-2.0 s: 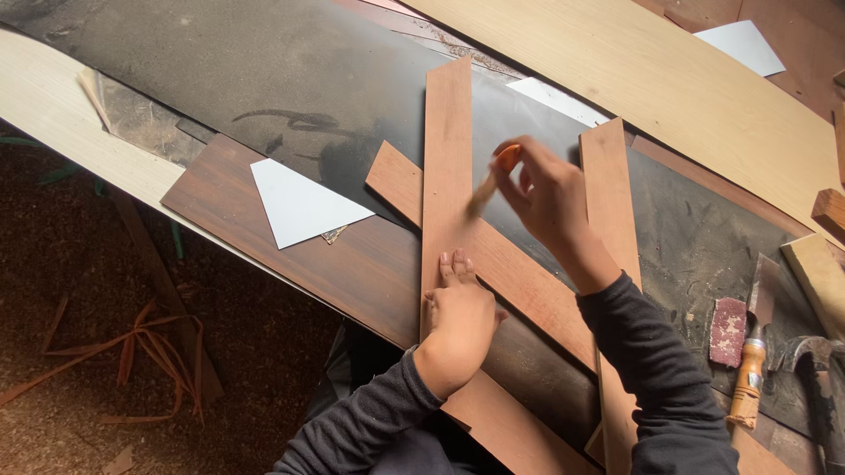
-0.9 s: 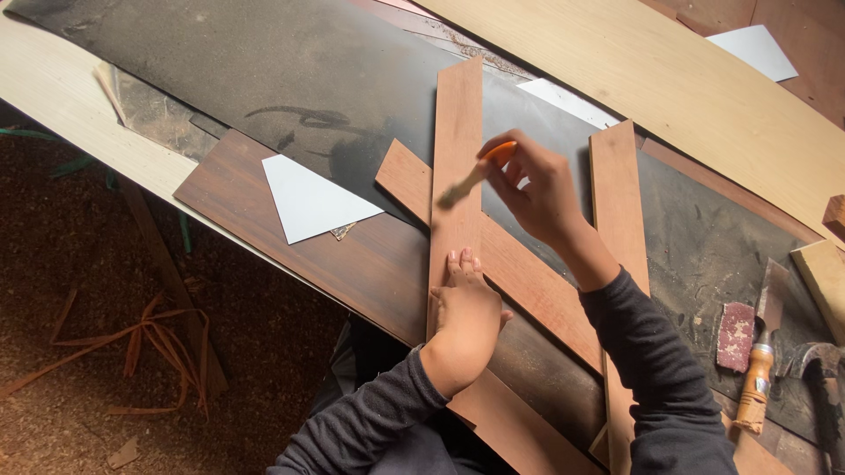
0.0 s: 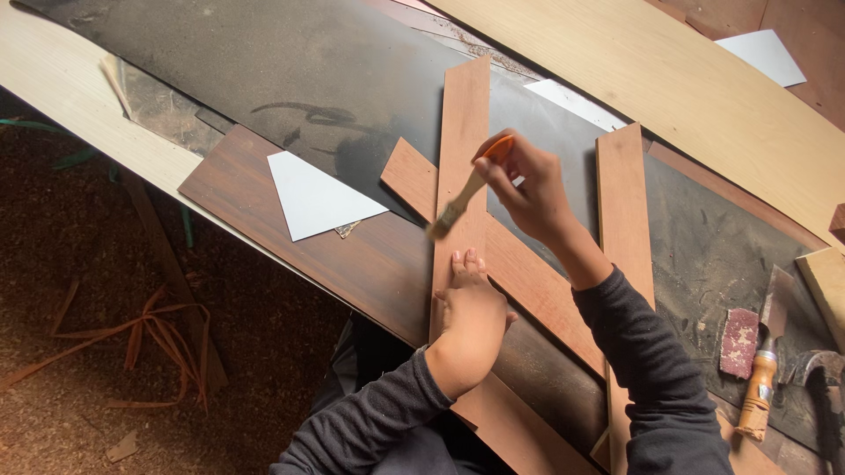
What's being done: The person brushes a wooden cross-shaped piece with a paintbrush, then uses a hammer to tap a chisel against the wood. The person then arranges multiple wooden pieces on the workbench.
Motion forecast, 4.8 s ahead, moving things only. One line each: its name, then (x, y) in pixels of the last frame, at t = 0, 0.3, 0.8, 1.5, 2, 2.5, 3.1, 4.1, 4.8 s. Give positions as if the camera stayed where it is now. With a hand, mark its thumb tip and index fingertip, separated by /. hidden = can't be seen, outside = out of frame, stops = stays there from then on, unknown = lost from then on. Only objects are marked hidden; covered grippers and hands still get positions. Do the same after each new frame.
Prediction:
small paintbrush with orange-tipped handle: (470, 189) (470, 157) (467, 160) (454, 122) (444, 139) (436, 156) (439, 163) (432, 162) (425, 168)
left hand: (512, 312)/(481, 270) (509, 310)/(477, 273) (506, 309)/(476, 282) (508, 314)/(477, 287) (507, 317)/(477, 290) (507, 314)/(477, 285) (508, 316)/(480, 283) stops
right hand: (474, 160)/(476, 156) (475, 161)/(477, 150) (472, 159)/(472, 147) (455, 149)/(452, 139) (451, 135)/(450, 126) (442, 135)/(439, 130) (452, 125)/(443, 132) (442, 128)/(433, 129) (444, 125)/(431, 134)

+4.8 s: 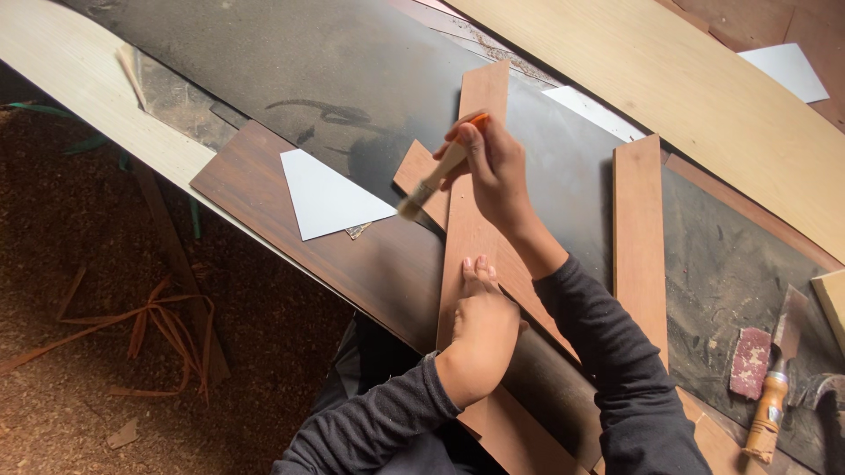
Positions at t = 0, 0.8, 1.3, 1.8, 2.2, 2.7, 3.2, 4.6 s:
small paintbrush with orange-tipped handle: (441, 170) (438, 136) (476, 104) (464, 186) (429, 127) (439, 160) (455, 186) (458, 189)
left hand: (516, 325)/(488, 284) (517, 324)/(493, 284) (518, 324)/(491, 293) (515, 321)/(484, 287) (518, 323)/(487, 291) (518, 322)/(488, 287) (520, 320)/(484, 289) (520, 315)/(487, 267)
right hand: (462, 127)/(448, 136) (455, 125)/(449, 121) (468, 121)/(466, 114) (459, 134)/(454, 146) (438, 153)/(433, 149) (437, 142)/(431, 153) (440, 141)/(442, 165) (440, 146)/(442, 165)

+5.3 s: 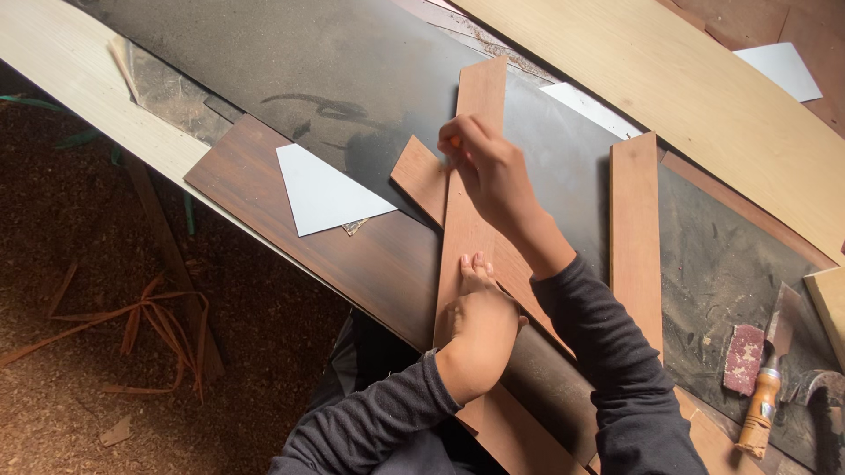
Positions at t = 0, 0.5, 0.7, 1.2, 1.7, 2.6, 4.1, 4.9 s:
small paintbrush with orange-tipped handle: (450, 149) (446, 144) (443, 187) (448, 155) (473, 125) (489, 187) (517, 220) (511, 215)
left hand: (518, 316)/(484, 274) (524, 318)/(486, 296) (523, 318)/(482, 290) (522, 318)/(487, 299) (516, 324)/(489, 287) (494, 286)/(484, 251) (457, 261)/(453, 221) (455, 267)/(451, 217)
right hand: (443, 142)/(446, 140) (440, 144)/(446, 142) (433, 154)/(435, 164) (454, 123)/(454, 121) (469, 126)/(469, 123) (493, 150)/(494, 151) (530, 195)/(522, 197) (523, 186)/(522, 186)

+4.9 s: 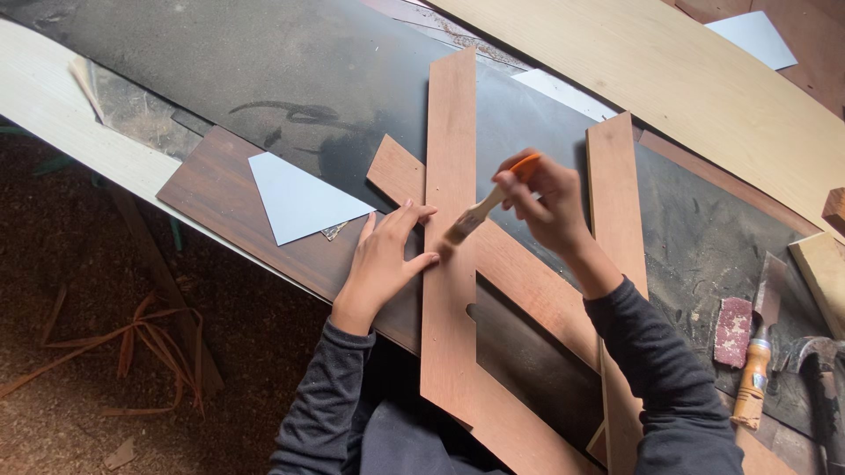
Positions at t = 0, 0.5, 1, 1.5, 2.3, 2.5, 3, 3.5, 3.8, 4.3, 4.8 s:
small paintbrush with orange-tipped handle: (487, 203) (479, 188) (507, 153) (507, 121) (508, 121) (506, 137) (501, 130) (479, 179) (475, 174) (526, 66) (490, 99)
left hand: (437, 260)/(430, 210) (438, 261)/(417, 196) (438, 262)/(421, 205) (439, 261)/(422, 203) (439, 261)/(422, 202) (439, 260)/(424, 202) (439, 262)/(421, 202) (437, 257)/(421, 198) (438, 252)/(420, 193) (437, 250)/(425, 176) (435, 250)/(425, 173)
right hand: (497, 174)/(496, 174) (494, 166)/(491, 164) (519, 130)/(522, 128) (508, 131)/(515, 123) (515, 113)/(521, 115) (522, 117)/(522, 117) (516, 107)/(516, 108) (483, 150)/(484, 158) (481, 144)/(480, 152) (544, 45)/(545, 49) (505, 70)/(505, 75)

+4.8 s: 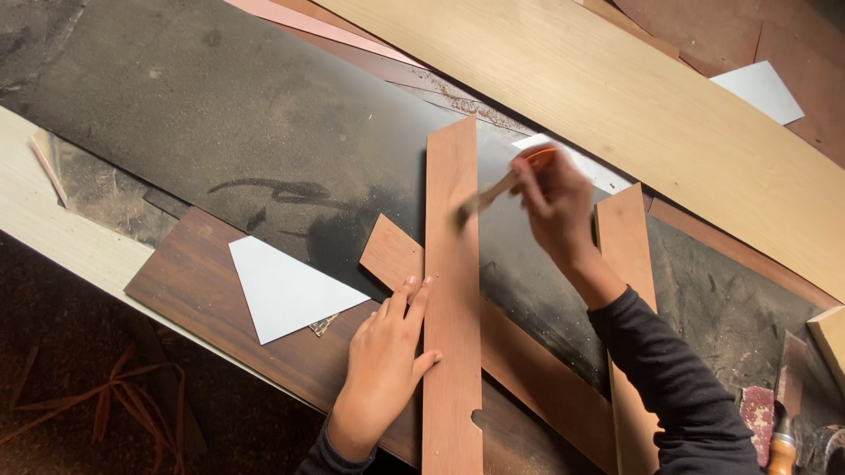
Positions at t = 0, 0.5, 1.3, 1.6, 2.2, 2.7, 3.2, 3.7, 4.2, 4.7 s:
small paintbrush with orange-tipped handle: (499, 187) (476, 203) (510, 120) (475, 173) (488, 100) (518, 86) (523, 132) (503, 160) (490, 190) (570, 153)
left hand: (438, 357)/(427, 271) (435, 353)/(435, 255) (443, 302)/(427, 230) (440, 301)/(424, 213) (440, 306)/(429, 214) (440, 306)/(430, 212) (438, 306)/(429, 213) (436, 304)/(428, 212) (436, 304)/(426, 211) (446, 297)/(438, 206)
right hand: (517, 160)/(516, 161) (491, 172)/(490, 175) (526, 108)/(528, 106) (489, 136)/(488, 144) (494, 96)/(497, 92) (537, 69)/(530, 73) (540, 87)/(532, 100) (514, 122)/(511, 132) (497, 162)/(495, 171) (606, 155)/(593, 145)

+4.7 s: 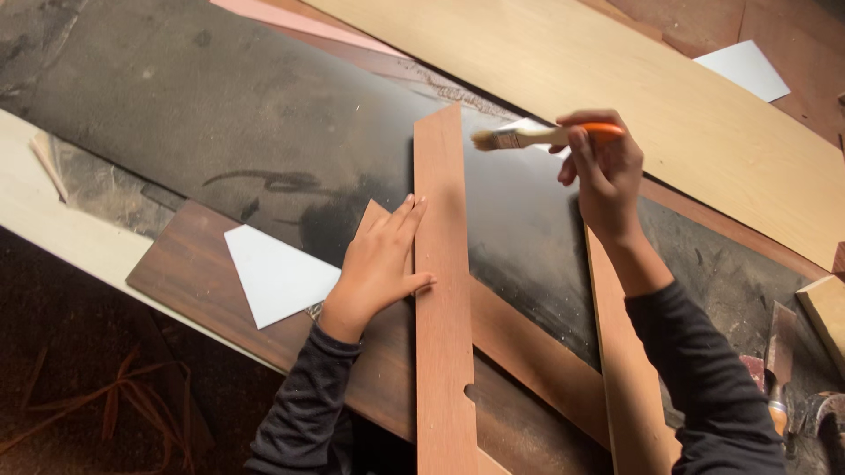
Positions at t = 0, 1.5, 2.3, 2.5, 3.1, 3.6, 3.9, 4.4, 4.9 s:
small paintbrush with orange-tipped handle: (541, 136) (514, 297) (502, 268) (472, 278) (449, 296) (433, 261) (425, 250) (414, 211) (417, 185)
left hand: (434, 284)/(421, 196) (485, 388)/(467, 355) (466, 380)/(464, 330) stops
right hand: (574, 136)/(563, 128) (541, 281)/(532, 274) (528, 256)/(521, 251) (493, 262)/(487, 254) (465, 271)/(458, 266) (439, 232)/(434, 234) (438, 213)/(429, 219) (430, 199)/(422, 198) (426, 195)/(427, 178)

